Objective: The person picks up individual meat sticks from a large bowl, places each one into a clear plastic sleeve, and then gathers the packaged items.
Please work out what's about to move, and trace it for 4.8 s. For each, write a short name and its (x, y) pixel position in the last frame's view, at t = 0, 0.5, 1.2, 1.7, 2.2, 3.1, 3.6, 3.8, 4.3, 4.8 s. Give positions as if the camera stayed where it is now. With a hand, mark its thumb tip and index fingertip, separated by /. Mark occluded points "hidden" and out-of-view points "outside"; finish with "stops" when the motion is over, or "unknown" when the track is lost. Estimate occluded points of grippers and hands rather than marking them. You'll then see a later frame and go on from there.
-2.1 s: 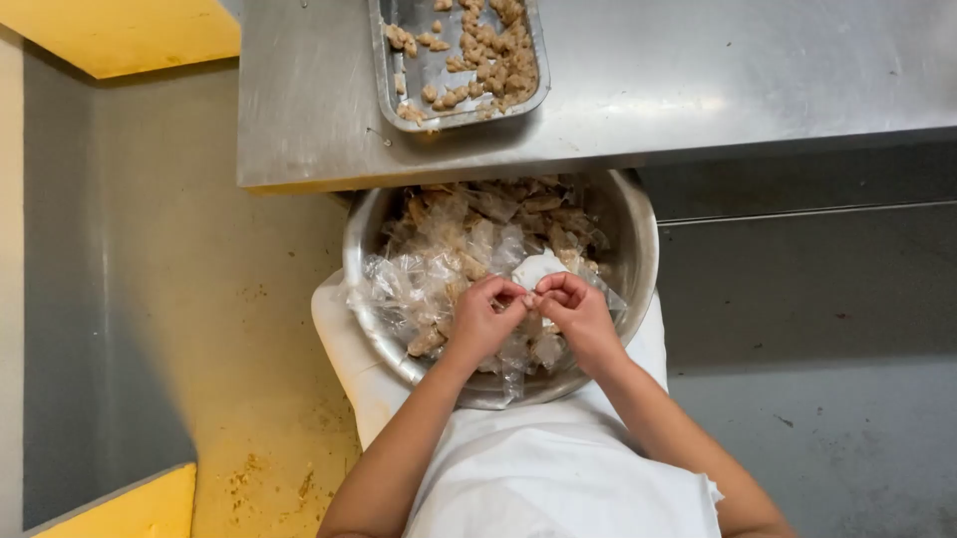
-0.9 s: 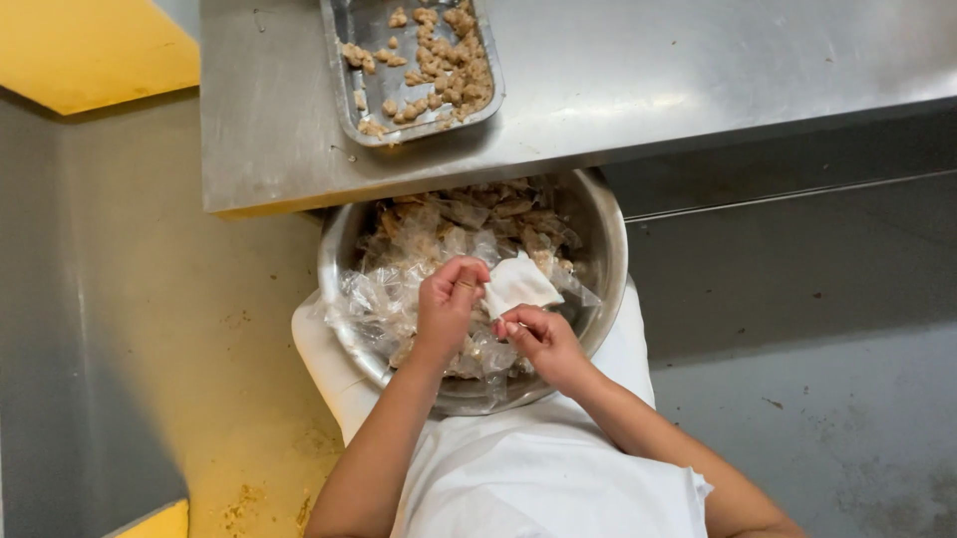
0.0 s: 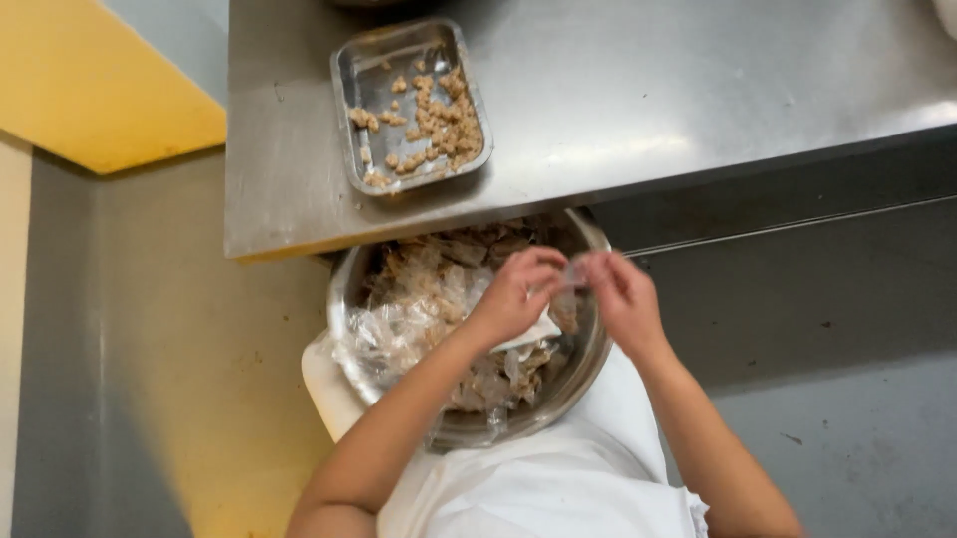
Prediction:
meat stick in clear plastic sleeve: (565, 303) (527, 292) (522, 324) (509, 325) (515, 305) (496, 283) (516, 329) (509, 316) (518, 323) (525, 325)
left hand: (564, 289)/(561, 289) (524, 270)/(531, 290) (350, 235)/(355, 222) (492, 307)/(500, 310) (351, 192)/(358, 190) (526, 317)/(536, 323) (505, 308)/(510, 325) (508, 296)/(504, 277) (510, 325)/(508, 323) (516, 323)/(519, 318)
right hand: (588, 264)/(580, 270) (532, 298)/(521, 307) (522, 311)/(519, 312) (522, 285)/(514, 287) (512, 306)/(506, 313) (525, 270)/(523, 274) (517, 324)/(519, 318) (522, 308)/(522, 298) (522, 318)/(523, 303) (529, 323)/(525, 309)

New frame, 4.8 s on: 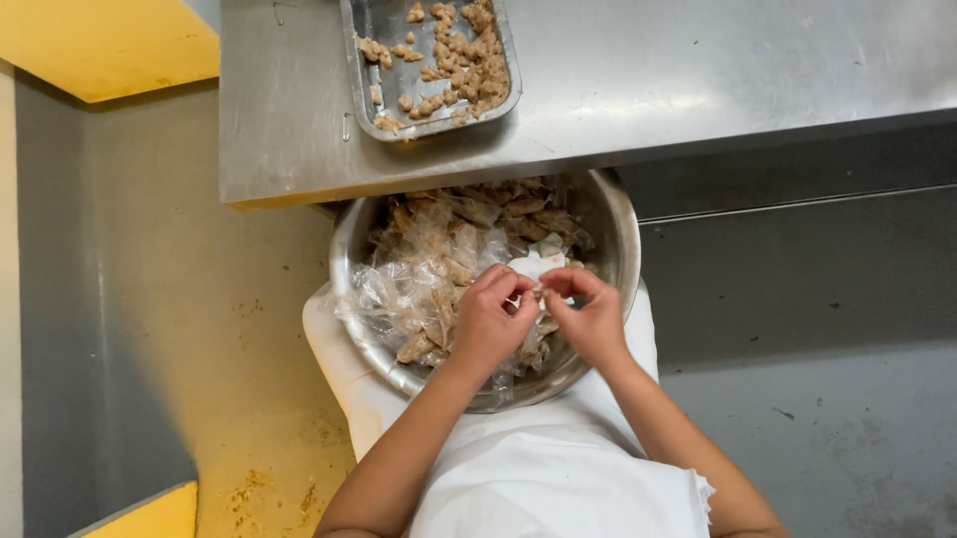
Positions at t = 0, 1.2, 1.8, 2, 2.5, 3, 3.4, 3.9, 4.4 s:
meat stick in clear plastic sleeve: (538, 296) (557, 263) hidden hidden hidden hidden hidden hidden hidden
meat stick in clear plastic sleeve: hidden hidden (545, 311) (531, 279) (507, 288) (543, 276) (537, 282) (529, 291) (539, 283)
left hand: (529, 294)/(534, 289) (565, 298)/(561, 238) (554, 309)/(545, 270) (541, 250)/(557, 261) (455, 223)/(462, 245) (363, 179)/(350, 141) (437, 223)/(448, 217) (528, 271)/(544, 274) (368, 150)/(359, 143)
right hand: (542, 294)/(539, 279) (590, 250)/(572, 234) (556, 284)/(543, 306) (538, 283)/(521, 296) (522, 295)/(517, 317) (545, 278)/(538, 271) (558, 243)/(547, 247) (547, 251)/(535, 253) (538, 260)/(527, 273)

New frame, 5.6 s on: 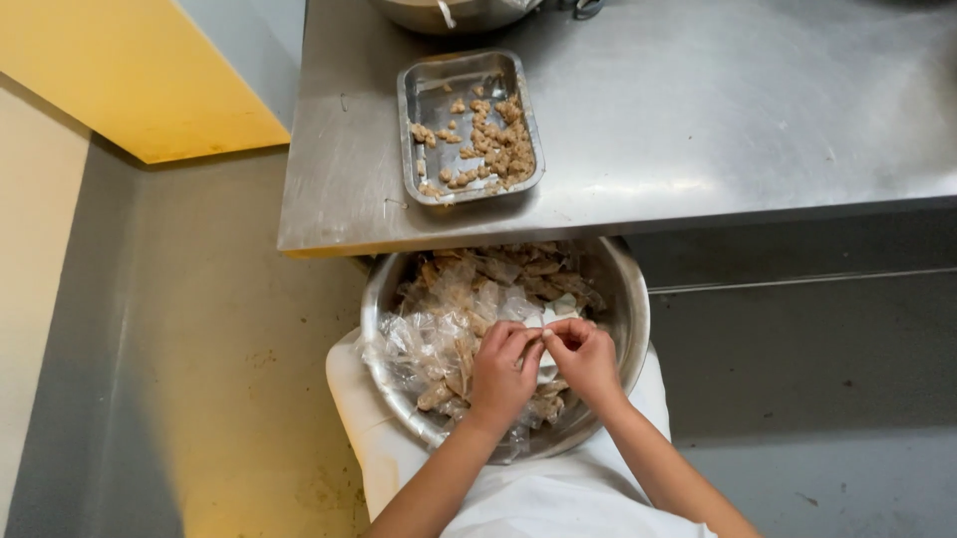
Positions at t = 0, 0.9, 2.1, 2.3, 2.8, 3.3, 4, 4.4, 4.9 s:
white cloth with blue patterned side: (547, 321) (547, 321) (494, 306) (521, 313) (494, 306) stops
meat stick in clear plastic sleeve: (543, 338) (564, 347) (552, 328) hidden hidden hidden hidden hidden hidden
meat stick in clear plastic sleeve: hidden hidden hidden hidden (570, 322) (558, 332) (533, 359) (539, 346) (548, 318)
thin metal pin: (393, 202) (393, 202) (393, 202) (393, 202) (393, 202) (393, 202) (393, 202) (393, 223) hidden
left hand: (541, 341)/(541, 335) (562, 342)/(560, 339) (557, 338)/(541, 295) (504, 311)/(516, 290) (554, 403)/(544, 387) (566, 308)/(581, 296) (392, 218)/(385, 197) (398, 243)/(395, 230) (544, 318)/(535, 323)
right hand: (546, 336)/(543, 333) (562, 356)/(554, 353) (564, 311)/(556, 302) (555, 380)/(554, 379) (572, 332)/(576, 334) (558, 332)/(541, 333) (537, 360)/(533, 374) (547, 333)/(547, 340) (556, 294)/(547, 296)

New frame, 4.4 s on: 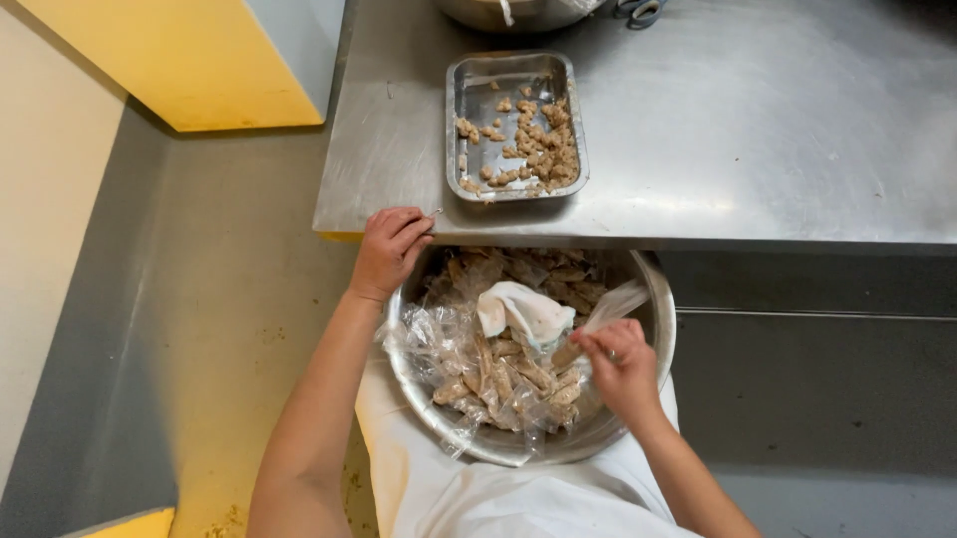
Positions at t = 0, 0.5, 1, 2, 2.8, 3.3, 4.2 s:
meat stick in clear plastic sleeve: (568, 353) (582, 325) (586, 344) (561, 353) (551, 365) (565, 376) (556, 334)
left hand: (434, 236)/(432, 223) (580, 325)/(570, 329) (425, 196)/(429, 197) (561, 332)/(562, 317) (545, 368)/(547, 360) (545, 318)/(545, 312) (569, 356)/(571, 315)
right hand: (578, 340)/(577, 347) (592, 302)/(582, 303) (603, 321)/(590, 332) (568, 339)/(572, 334) (553, 369)/(554, 361) (565, 346)/(555, 349) (577, 335)/(573, 315)

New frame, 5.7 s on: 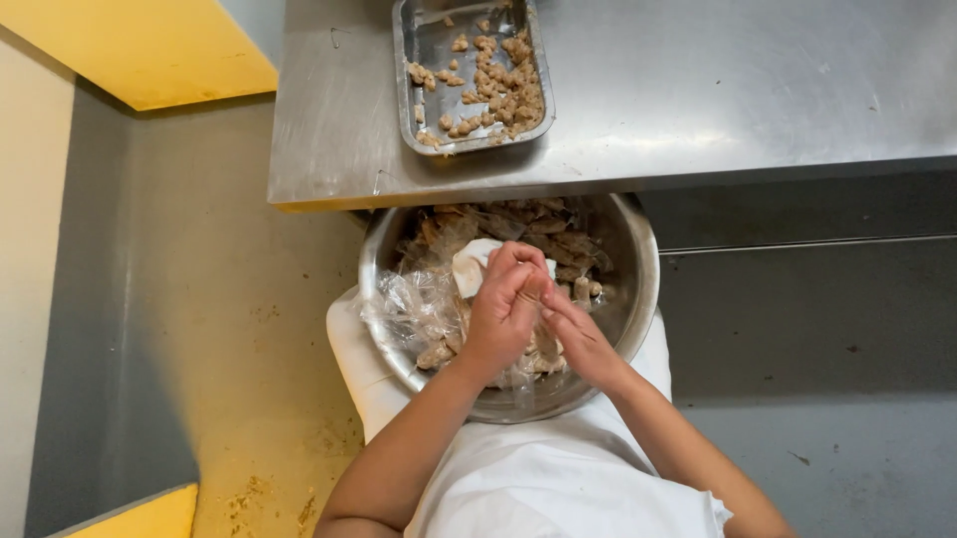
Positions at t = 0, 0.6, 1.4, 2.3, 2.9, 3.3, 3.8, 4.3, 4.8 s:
white cloth with blue patterned side: (481, 263) (481, 263) (481, 263) (481, 263) (481, 263) (481, 263) (481, 263) (514, 268) (537, 301)
meat stick in clear plastic sleeve: (541, 311) (565, 296) (553, 294) (545, 282) (531, 293) (542, 309) (532, 322) (554, 330) hidden
left hand: (546, 274)/(550, 301) (377, 202)/(379, 182) (454, 203)/(468, 195) (556, 279)/(560, 289) (535, 273)/(537, 260) (531, 313)/(529, 310) (527, 322)/(529, 318) (506, 275)/(499, 265) (511, 300)/(517, 306)
right hand: (540, 311)/(527, 316) (566, 296)/(564, 296) (570, 270)/(559, 278) (546, 292)/(552, 300) (541, 292)/(541, 283) (541, 307)/(541, 300) (532, 326)/(530, 317) (551, 304)/(539, 308) (527, 350)/(517, 358)

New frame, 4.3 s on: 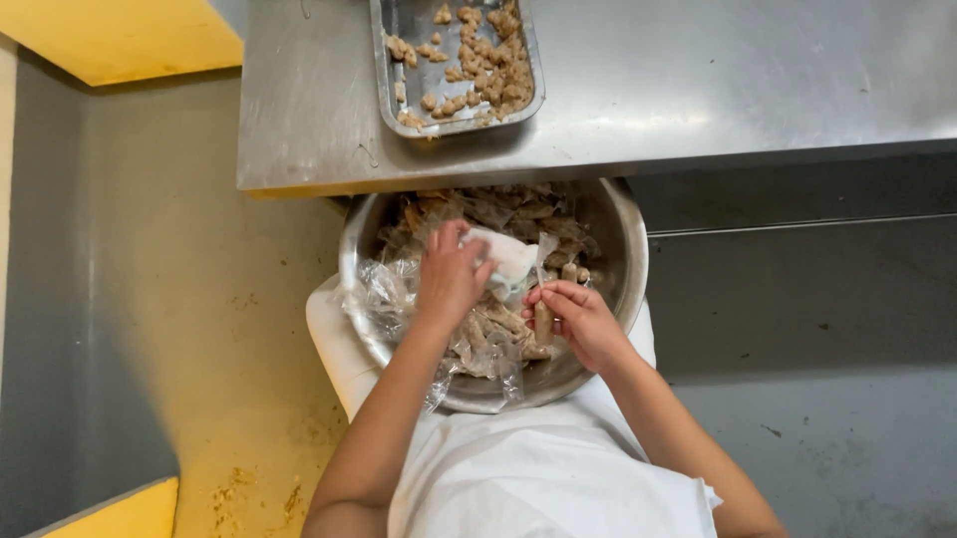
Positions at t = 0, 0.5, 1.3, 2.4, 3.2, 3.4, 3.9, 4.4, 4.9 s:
white cloth with blue patterned side: (502, 257) (529, 292) (483, 282) stops
meat stick in clear plastic sleeve: hidden hidden hidden (525, 281) (538, 292) (535, 293) (531, 293) (543, 273) (530, 290)
left hand: (493, 263)/(485, 253) (500, 290)/(506, 296) outside (523, 248)/(534, 271) (354, 185)/(368, 163) (353, 186)/(348, 134) (342, 185)/(360, 178) (527, 285)/(526, 288) (370, 151)/(374, 145)
right hand: (540, 293)/(528, 298) (516, 340)/(506, 348) (584, 257)/(583, 253) (539, 286)/(529, 303) (545, 280)/(538, 286) (541, 280)/(532, 285) (556, 267)/(542, 273) (554, 256)/(545, 254) (548, 265)/(540, 268)

